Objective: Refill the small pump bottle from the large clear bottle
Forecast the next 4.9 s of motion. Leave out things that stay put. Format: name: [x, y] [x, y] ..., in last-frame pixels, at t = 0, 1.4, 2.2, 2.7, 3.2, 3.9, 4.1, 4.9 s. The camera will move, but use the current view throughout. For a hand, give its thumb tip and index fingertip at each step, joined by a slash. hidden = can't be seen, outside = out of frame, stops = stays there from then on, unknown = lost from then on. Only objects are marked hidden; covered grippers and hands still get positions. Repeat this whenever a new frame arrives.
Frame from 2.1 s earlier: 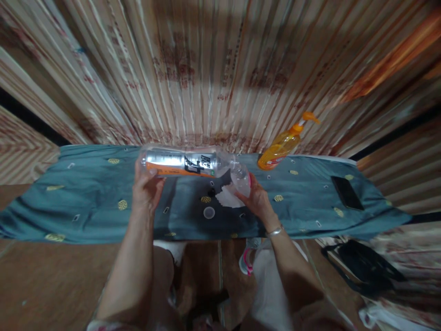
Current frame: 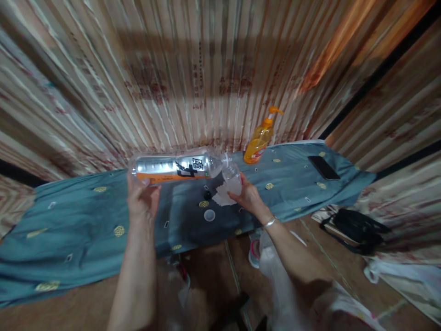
large clear bottle with silver and orange label: [178, 166] [176, 173] [172, 172] stops
left hand: [151, 180]/[140, 169] [151, 184]/[135, 170] [148, 184]/[130, 165] [149, 183]/[129, 164] [147, 184]/[129, 166] [144, 185]/[127, 168] [145, 184]/[132, 173] [145, 183]/[134, 173]

